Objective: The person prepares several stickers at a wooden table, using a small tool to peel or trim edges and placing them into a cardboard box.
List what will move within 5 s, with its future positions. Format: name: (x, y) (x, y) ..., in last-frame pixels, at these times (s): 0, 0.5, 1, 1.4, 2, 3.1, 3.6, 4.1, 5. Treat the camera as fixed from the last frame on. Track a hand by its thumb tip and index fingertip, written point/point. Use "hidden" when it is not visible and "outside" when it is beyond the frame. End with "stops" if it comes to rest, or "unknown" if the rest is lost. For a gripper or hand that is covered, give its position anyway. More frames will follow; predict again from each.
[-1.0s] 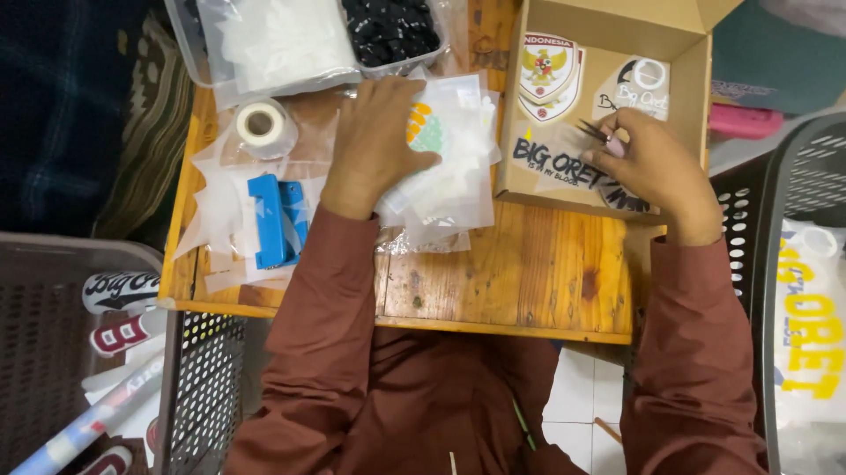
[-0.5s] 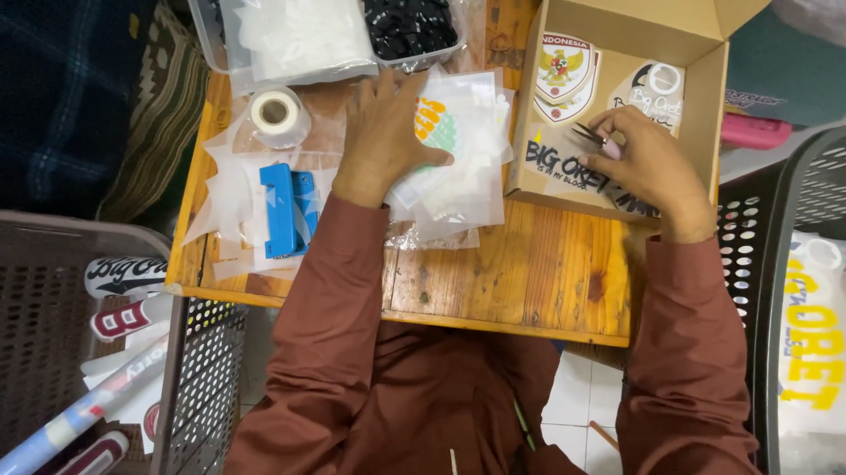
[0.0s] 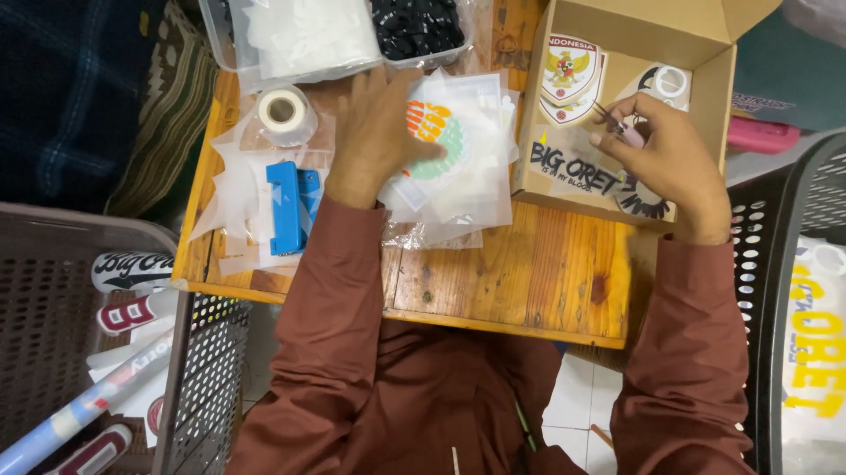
round orange and mint lettered sticker: (426, 135) (419, 144) (437, 109) (460, 132) (512, 94) (517, 87) (529, 96) stops
small pink-handled thread snips: (623, 127) (588, 118) (598, 112) (573, 112) (633, 102) (587, 116) (587, 126) stops
left hand: (436, 156)/(418, 75) (384, 115)/(407, 115) (427, 83)/(432, 72) (449, 90)/(453, 77) (498, 89)/(495, 57) (522, 97)/(501, 117) (530, 107)/(520, 119) stops
right hand: (593, 137)/(608, 128) (560, 122)/(573, 120) (563, 112)/(580, 114) (535, 128)/(561, 125) (574, 105)/(618, 104) (614, 107)/(571, 96) (608, 110)/(563, 97) (603, 110)/(564, 102) (599, 108)/(566, 100)

